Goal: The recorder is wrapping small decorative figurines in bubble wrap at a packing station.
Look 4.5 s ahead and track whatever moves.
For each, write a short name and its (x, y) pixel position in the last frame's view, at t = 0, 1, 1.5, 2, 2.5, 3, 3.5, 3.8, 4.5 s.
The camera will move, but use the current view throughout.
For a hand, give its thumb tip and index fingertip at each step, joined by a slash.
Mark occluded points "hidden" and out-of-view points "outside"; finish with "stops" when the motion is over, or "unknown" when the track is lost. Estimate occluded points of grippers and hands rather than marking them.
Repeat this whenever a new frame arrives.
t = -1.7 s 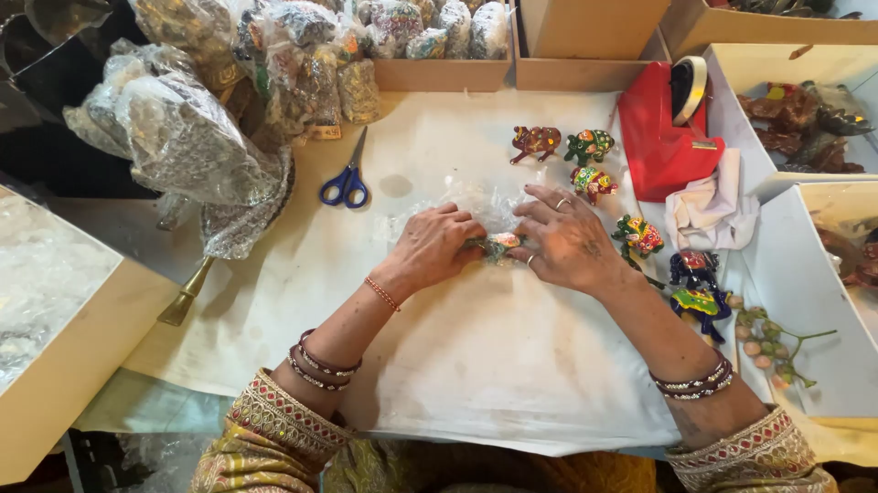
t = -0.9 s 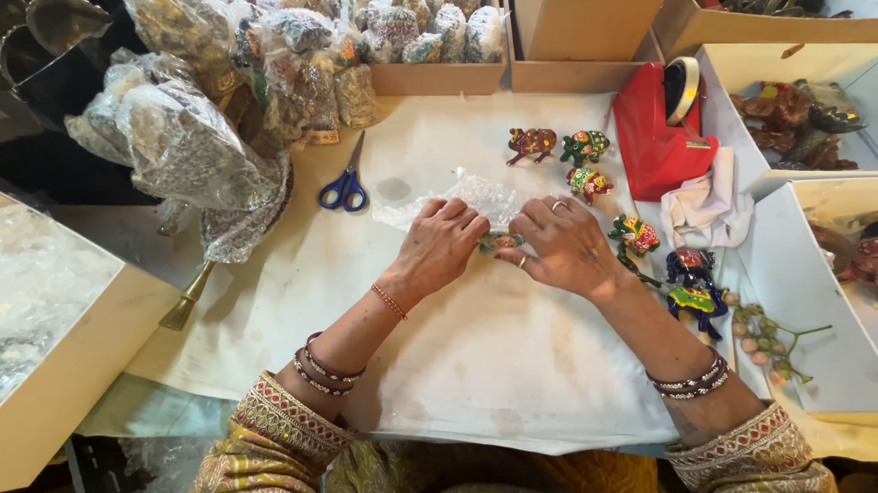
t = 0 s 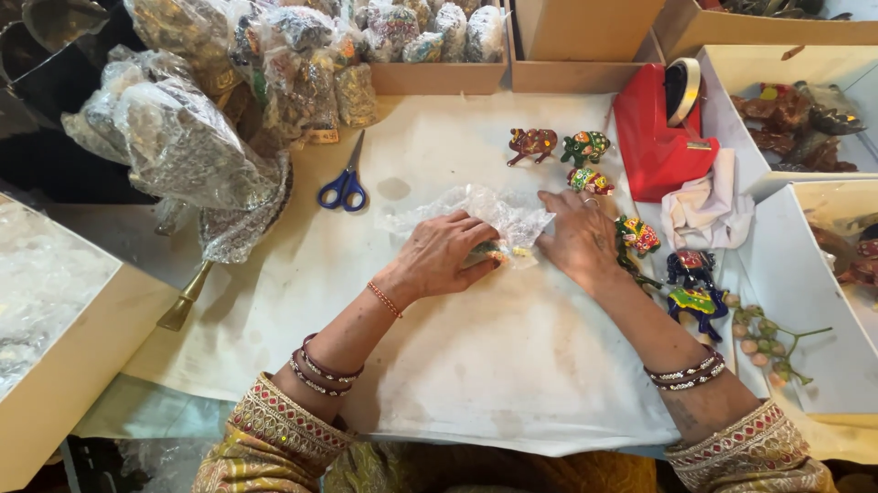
green painted peacock figurine: (494, 253) (493, 254) (480, 240) (480, 236) (518, 196) (496, 222) (518, 201) (508, 193) (475, 216)
clear bubble wrap sheet: (480, 216) (482, 218) (477, 227) (477, 227) (491, 183) (489, 212) (493, 185) (475, 156) (444, 199)
left hand: (494, 265)/(493, 243) (498, 270)/(490, 248) (491, 250)/(470, 204) (468, 230)/(467, 212) (421, 181)/(412, 175) (450, 206)/(447, 201) (376, 155)/(377, 156) (461, 212)/(457, 180) (483, 217)/(487, 208)
right hand: (538, 237)/(542, 194) (542, 203)/(534, 204) (514, 241)/(509, 235) (519, 237)/(506, 221) (562, 195)/(559, 183) (548, 214)/(532, 204) (555, 198)/(555, 188) (543, 199)/(547, 184) (531, 209)/(525, 205)

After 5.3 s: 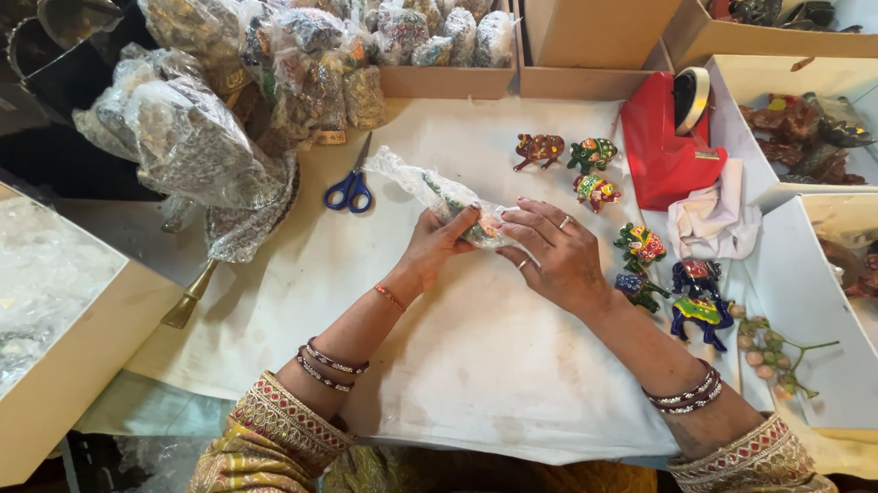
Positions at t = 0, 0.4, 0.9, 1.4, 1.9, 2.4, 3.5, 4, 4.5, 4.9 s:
green painted peacock figurine: (469, 220) (465, 218) (471, 218) (481, 204) (467, 218) (464, 222) (484, 227) (484, 239) stops
clear bubble wrap sheet: (442, 199) (440, 192) (439, 197) (455, 188) (433, 197) (437, 207) (490, 219) (486, 233) stops
left hand: (472, 208)/(480, 214) (469, 211)/(473, 194) (448, 194)/(454, 188) (390, 175)/(399, 159) (460, 206)/(467, 203) (435, 194)/(427, 185) (486, 243)/(476, 220) (484, 252)/(479, 228) (491, 254)/(482, 231) (481, 255)/(482, 231)
right hand: (502, 248)/(503, 225) (510, 246)/(510, 230) (504, 248)/(503, 225) (516, 233)/(517, 213) (505, 249)/(505, 225) (506, 247)/(502, 226) (529, 239)/(516, 229) (513, 253)/(497, 227) (511, 248)/(502, 233) (511, 251)/(497, 241)

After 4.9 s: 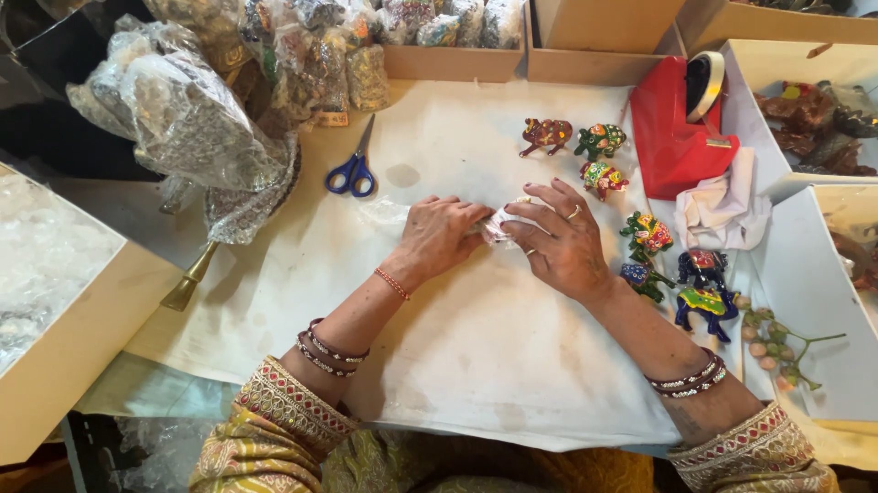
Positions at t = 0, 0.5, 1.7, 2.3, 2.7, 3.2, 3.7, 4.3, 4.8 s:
green painted peacock figurine: (486, 227) (485, 221) (496, 217) (489, 226) (486, 223) (489, 223) (506, 225) stops
clear bubble wrap sheet: (492, 225) (494, 216) (500, 213) (490, 226) (488, 223) (495, 219) (510, 219) stops
left hand: (487, 241)/(488, 217) (490, 238)/(487, 207) (502, 227)/(492, 201) (499, 237)/(498, 210) (495, 236)/(491, 211) (501, 237)/(491, 209) (501, 232)/(503, 221) (507, 253)/(513, 232) (509, 239)/(507, 223)
right hand: (518, 238)/(504, 226) (513, 233)/(505, 215) (514, 223)/(517, 216) (527, 218)/(525, 209) (523, 223)/(520, 214) (520, 233)/(529, 192) (521, 223)/(521, 223) (533, 211)/(522, 217) (525, 217)/(524, 226)

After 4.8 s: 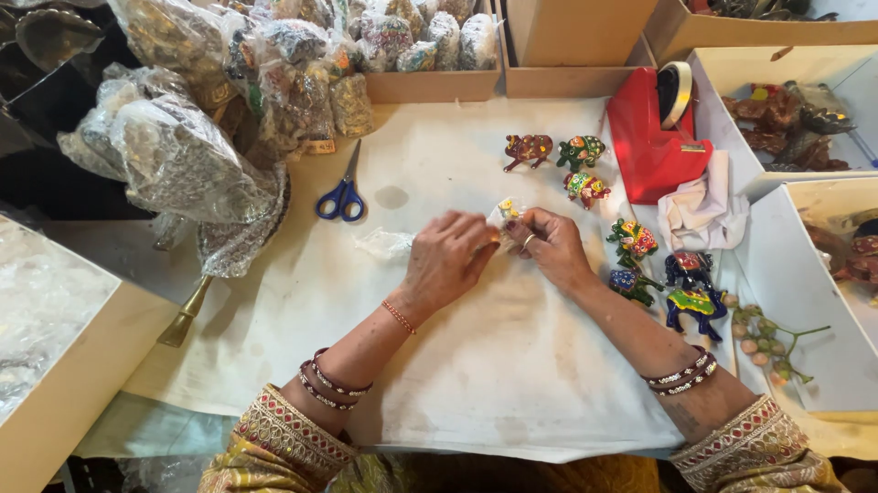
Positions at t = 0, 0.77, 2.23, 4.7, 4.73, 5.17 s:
green painted peacock figurine: (495, 233) (483, 240) (478, 248) (477, 239) (474, 235) (449, 210)
clear bubble wrap sheet: (498, 225) (490, 234) (487, 243) (487, 233) (484, 229) (456, 199)
left hand: (497, 248)/(494, 233) (494, 251)/(480, 232) (493, 259)/(474, 244) (494, 248)/(473, 235) (491, 243)/(471, 232) (474, 217)/(468, 212)
right hand: (513, 226)/(512, 235) (532, 212)/(525, 208) unknown

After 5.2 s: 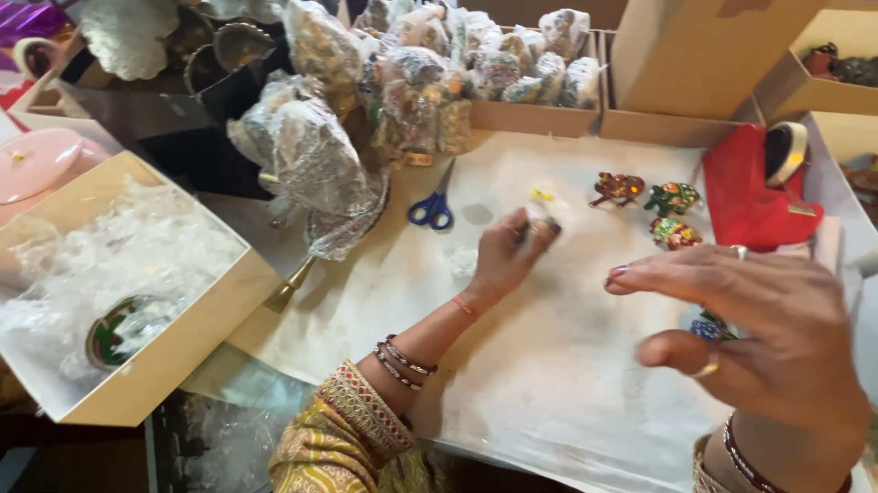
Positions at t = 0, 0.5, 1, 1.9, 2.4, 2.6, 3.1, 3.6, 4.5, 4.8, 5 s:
green painted peacock figurine: (532, 222) (547, 236) (561, 251) (562, 259) (553, 255) stops
clear bubble wrap sheet: (540, 212) (465, 251) (571, 248) stops
left hand: (556, 231)/(550, 226) (565, 274)/(564, 247) (573, 265)/(559, 235) (575, 271)/(568, 248) (571, 259)/(562, 247) (573, 262)/(564, 251) (572, 265)/(564, 251) (570, 259)/(564, 247) (568, 255)/(563, 247) (574, 267)/(570, 247) (573, 261)/(566, 248)
right hand: (640, 351)/(641, 274) (514, 315)/(514, 267) (616, 246)/(615, 230) (589, 256)/(601, 253) (589, 259)/(592, 251) (590, 254)/(594, 252) (589, 252)/(589, 241) (587, 255)/(585, 241) (586, 263)/(583, 258) (594, 264)/(584, 255) (603, 254)/(599, 249)

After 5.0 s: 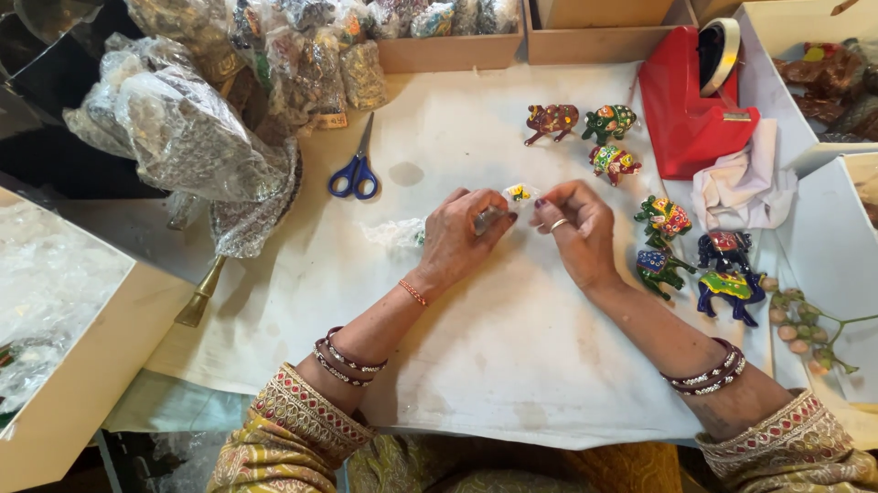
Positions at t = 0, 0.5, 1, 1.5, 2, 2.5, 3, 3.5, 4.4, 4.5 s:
green painted peacock figurine: (491, 215) (491, 212) (495, 215) (496, 220) (498, 224) (514, 228) (497, 214) (491, 217) stops
clear bubble wrap sheet: (501, 210) (500, 206) (509, 210) (508, 213) (510, 221) (519, 221) (508, 208) (496, 213) stops
left hand: (511, 220)/(502, 208) (514, 220)/(495, 193) (508, 221)/(492, 202) (511, 226)/(497, 209) (519, 224)/(509, 201) (532, 241)/(515, 198) (517, 225)/(502, 202) (511, 223)/(497, 200) (510, 217)/(499, 203) (508, 212)/(501, 203)
right hand: (541, 207)/(538, 202) (535, 204)/(535, 189) (534, 205)/(542, 194) (539, 206)/(539, 189) (531, 205)/(540, 202) (562, 182)/(566, 184) (553, 188)/(560, 189) (523, 216)/(524, 206) (526, 220)/(515, 208) (528, 220)/(517, 208)

